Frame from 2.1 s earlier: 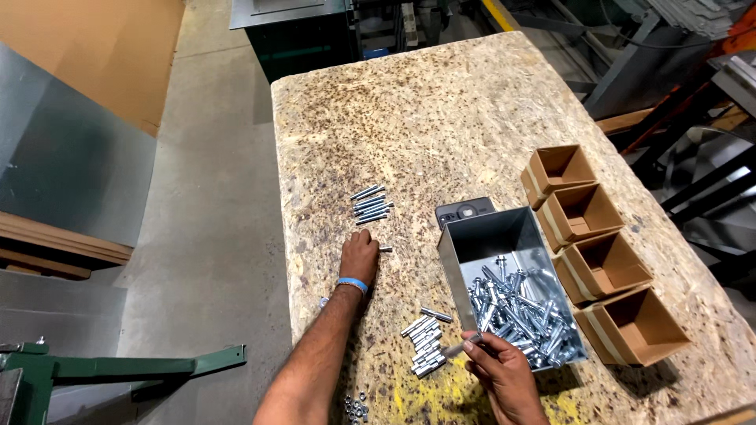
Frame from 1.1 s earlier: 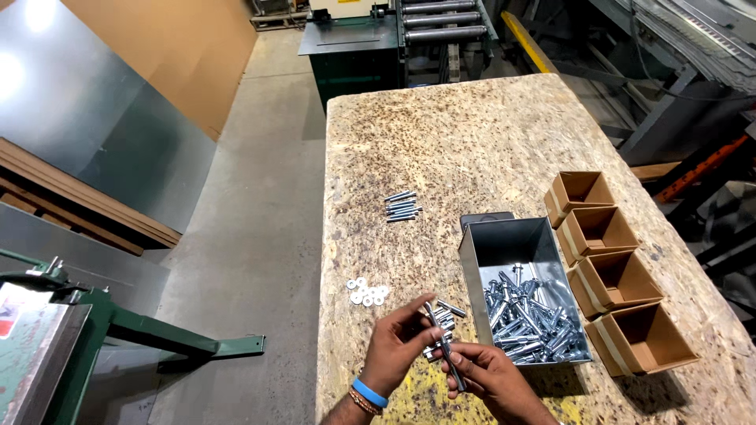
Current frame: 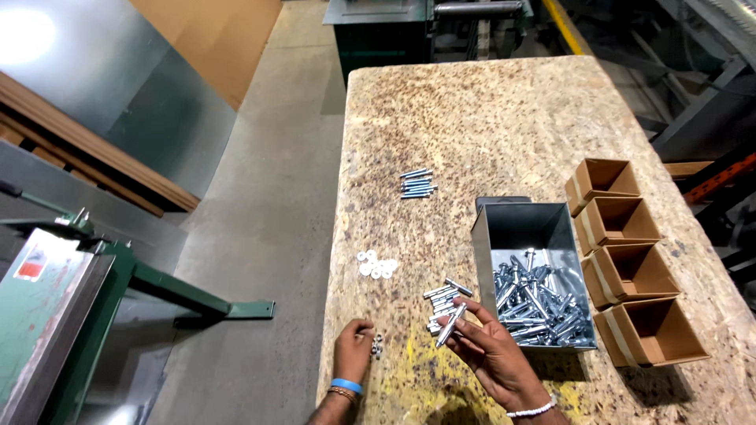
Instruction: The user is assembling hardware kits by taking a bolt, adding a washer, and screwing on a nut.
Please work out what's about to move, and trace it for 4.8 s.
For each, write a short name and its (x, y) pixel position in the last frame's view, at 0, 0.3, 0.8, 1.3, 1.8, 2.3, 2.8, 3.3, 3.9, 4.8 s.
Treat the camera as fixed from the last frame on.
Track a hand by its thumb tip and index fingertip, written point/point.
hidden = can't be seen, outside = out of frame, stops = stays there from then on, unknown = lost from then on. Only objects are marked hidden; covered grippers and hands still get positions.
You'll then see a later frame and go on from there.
metal anchor sleeve: (450, 325) (448, 335) (445, 348) (445, 334) (437, 338) (437, 337) (438, 317) (437, 331) (451, 360) (449, 377)
threaded steel bolt: (450, 325) (446, 335) (442, 347) (442, 331) (433, 335) (434, 335) (436, 315) (435, 328) (448, 356) (447, 374)
flat silver washer: (365, 270) (365, 270) (365, 270) (370, 270) (376, 270) (381, 269) (419, 304) (412, 307) (425, 323) (412, 344)
left hand: (370, 333)/(374, 326) (363, 360)/(363, 356) (377, 301)/(374, 288) (380, 278)/(372, 271) (380, 277)/(372, 269) (385, 276)/(383, 271) (419, 306)/(419, 304) (413, 307)/(410, 299) (424, 329)/(418, 318) (415, 349)/(405, 326)
right hand: (458, 323)/(454, 302) (458, 338)/(453, 331) (452, 339)/(444, 347) (458, 352)/(438, 331) (455, 355)/(441, 331) (451, 355)/(441, 329) (455, 333)/(445, 315) (454, 354)/(434, 349) (462, 404)/(449, 382) (451, 420)/(465, 379)

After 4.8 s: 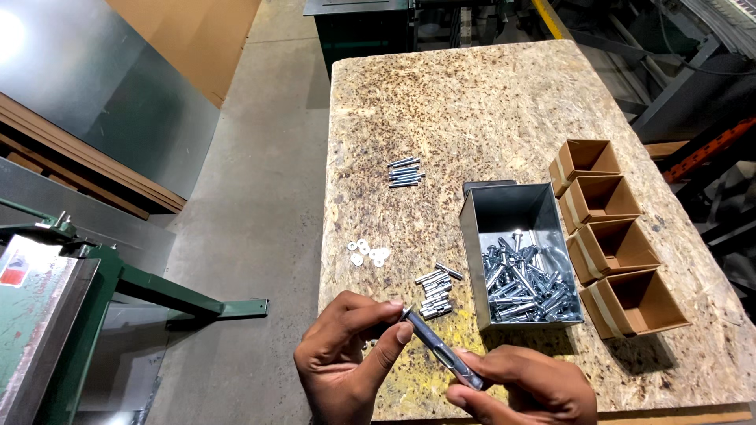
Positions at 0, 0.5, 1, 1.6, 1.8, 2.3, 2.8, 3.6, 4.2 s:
metal anchor sleeve: (444, 351) (438, 316) (465, 305) (452, 310) (448, 313) (446, 311) (444, 308) (445, 312) (460, 324)
threaded steel bolt: (442, 348) (436, 315) (463, 299) (450, 307) (446, 310) (444, 310) (442, 306) (443, 310) (457, 322)
flat silver washer: (405, 312) (418, 303) (462, 290) (444, 299) (438, 305) (433, 303) (431, 300) hidden hidden
small hex nut: hidden hidden (372, 322) (400, 303) (411, 295) (435, 303) (434, 298) hidden hidden
left hand: (409, 324)/(399, 302) (417, 326)/(408, 301) (373, 319)/(369, 317) (389, 305)/(382, 306) (413, 298)/(411, 291) (437, 307)/(438, 297) (434, 311)/(444, 285) (432, 297)/(419, 315) (449, 305)/(435, 324)
right hand: (448, 391)/(459, 351) (462, 338)/(446, 318) (470, 319)/(455, 314) (463, 322)/(451, 314) (465, 327)/(456, 315) (463, 324)/(455, 309) (461, 322)/(453, 307) (462, 324)/(454, 311) (471, 333)/(461, 321)

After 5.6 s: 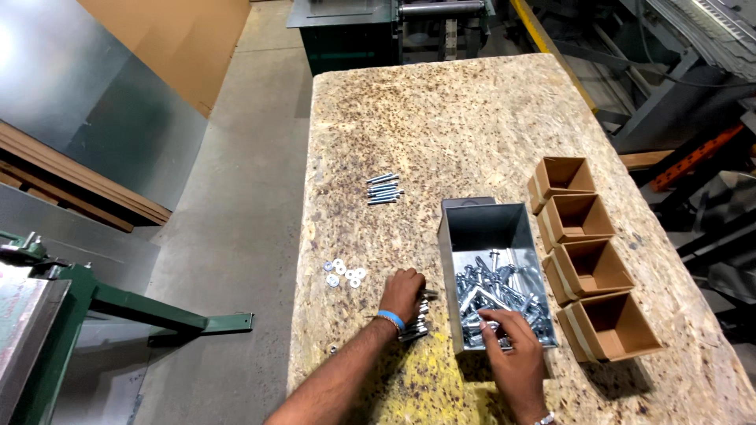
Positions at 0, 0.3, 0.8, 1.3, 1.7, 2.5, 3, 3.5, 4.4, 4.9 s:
metal anchor sleeve: (428, 293) (417, 301) (426, 300) (424, 278) (427, 283) (404, 319) (396, 354) (413, 341) (402, 338) (392, 355)
threaded steel bolt: (382, 201) (382, 201) (382, 201) (382, 208) (384, 223) (384, 288) (393, 335) (411, 343) (398, 340) (387, 355)
flat silver washer: (332, 280) (332, 280) (332, 280) (332, 280) (332, 280) (332, 280) (332, 280) (326, 277) (396, 342) (388, 354)
left hand: (418, 292)/(420, 289) (413, 307)/(408, 302) (383, 247)/(378, 245) (384, 223)/(389, 211) (378, 225)/(380, 223) (390, 293)/(381, 261) (385, 307)/(398, 311) (335, 283)/(329, 281) (387, 345)/(391, 334) (330, 352)/(336, 339)
right hand: (485, 327)/(481, 313) (445, 322)/(442, 308) (425, 301)/(421, 292) (425, 281)/(427, 277) (427, 282)/(421, 273) (406, 333)/(401, 316) (395, 355)/(399, 316) (415, 340)/(417, 318) (411, 338)/(408, 329) (398, 353)/(392, 346)

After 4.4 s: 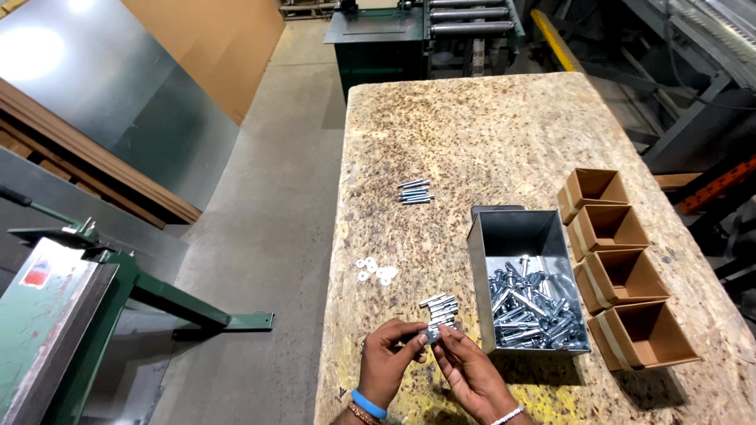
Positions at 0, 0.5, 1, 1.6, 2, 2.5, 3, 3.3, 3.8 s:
metal anchor sleeve: (435, 335) (423, 352) (421, 350) (422, 351) (418, 352) hidden hidden hidden hidden
threaded steel bolt: (432, 335) (420, 350) (419, 348) (420, 349) (416, 348) (421, 349) (420, 347) (420, 346) hidden
flat silver washer: (432, 335) (420, 350) (418, 348) (420, 349) (416, 348) (421, 349) (420, 347) (420, 346) hidden
small hex nut: hidden hidden (340, 392) (359, 369) (408, 355) (416, 349) (416, 347) (416, 346) hidden
left hand: (426, 335)/(430, 325) (368, 341)/(373, 330) (353, 389)/(343, 386) (365, 367)/(362, 369) (406, 356)/(407, 348) (418, 353)/(417, 346) (416, 356)/(420, 351) (418, 352)/(418, 342) (414, 352)/(423, 340)
right hand: (445, 334)/(441, 326) (431, 349)/(424, 343) (429, 345)/(423, 340) (432, 346)/(428, 340) (428, 347)/(426, 340) (431, 346)/(430, 340) (429, 348)/(429, 343) (431, 345)/(429, 340) (433, 342)/(433, 336)

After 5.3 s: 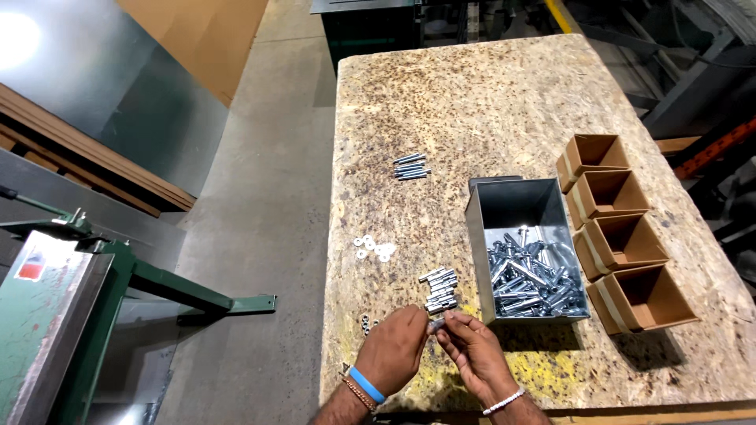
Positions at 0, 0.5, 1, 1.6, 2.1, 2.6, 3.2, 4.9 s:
metal anchor sleeve: (436, 323) (487, 298) (546, 245) hidden hidden hidden hidden hidden
metal anchor sleeve: (432, 274) (432, 274) (432, 274) (429, 270) (445, 246) (450, 232) (449, 214) (440, 267)
threaded steel bolt: (435, 323) (487, 298) (546, 245) hidden hidden hidden hidden hidden
threaded steel bolt: (412, 176) (412, 176) (412, 176) (412, 176) (412, 176) (412, 176) (417, 183) (438, 251)
left hand: (429, 327)/(421, 333) (438, 327)/(433, 315) (413, 298)/(415, 293) (420, 281)/(418, 281) (436, 266)/(436, 263) (396, 225)/(402, 222) (404, 207)/(411, 191) (435, 248)/(443, 227)
right hand: (448, 318)/(449, 314) (491, 302)/(491, 292) (541, 252)/(546, 239) (500, 266)/(503, 259) (448, 257)/(447, 248) (452, 240)/(450, 240) (449, 235)/(446, 228) (437, 272)/(432, 262)

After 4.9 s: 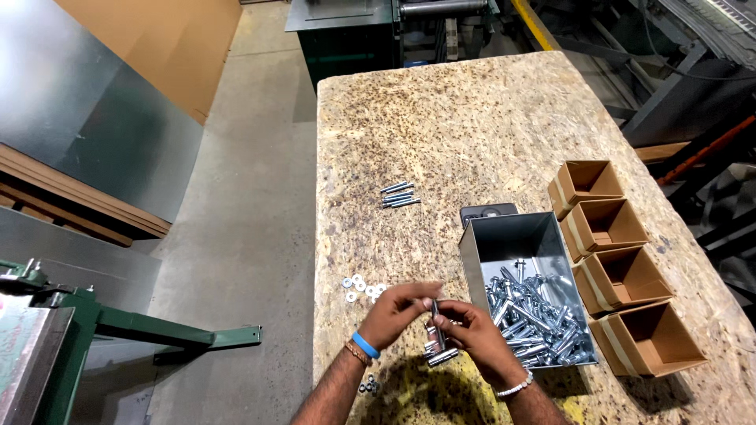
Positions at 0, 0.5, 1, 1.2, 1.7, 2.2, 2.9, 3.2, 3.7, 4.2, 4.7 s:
metal anchor sleeve: (438, 328) (445, 312) (431, 312) (426, 318) (417, 301) (422, 291) (424, 288) (427, 290) (422, 299) (415, 303) (419, 298)
threaded steel bolt: (435, 309) (445, 312) (431, 311) (425, 317) (416, 300) (421, 291) (424, 291) (427, 293) (420, 301) (413, 306) (419, 300)
flat silver washer: (374, 298) (374, 298) (374, 298) (374, 298) (368, 300) (368, 298) (417, 306) (418, 307) (419, 302) (413, 304) (418, 298)
right hand: (433, 323)/(426, 310) (438, 327)/(439, 308) (430, 340)/(437, 289) (423, 332)/(428, 291) (412, 313)/(415, 278) (418, 306)/(422, 270) (419, 303)/(424, 269) (418, 300)/(425, 269) (422, 294)/(420, 281) (417, 297)/(413, 289) (422, 290)/(421, 283)

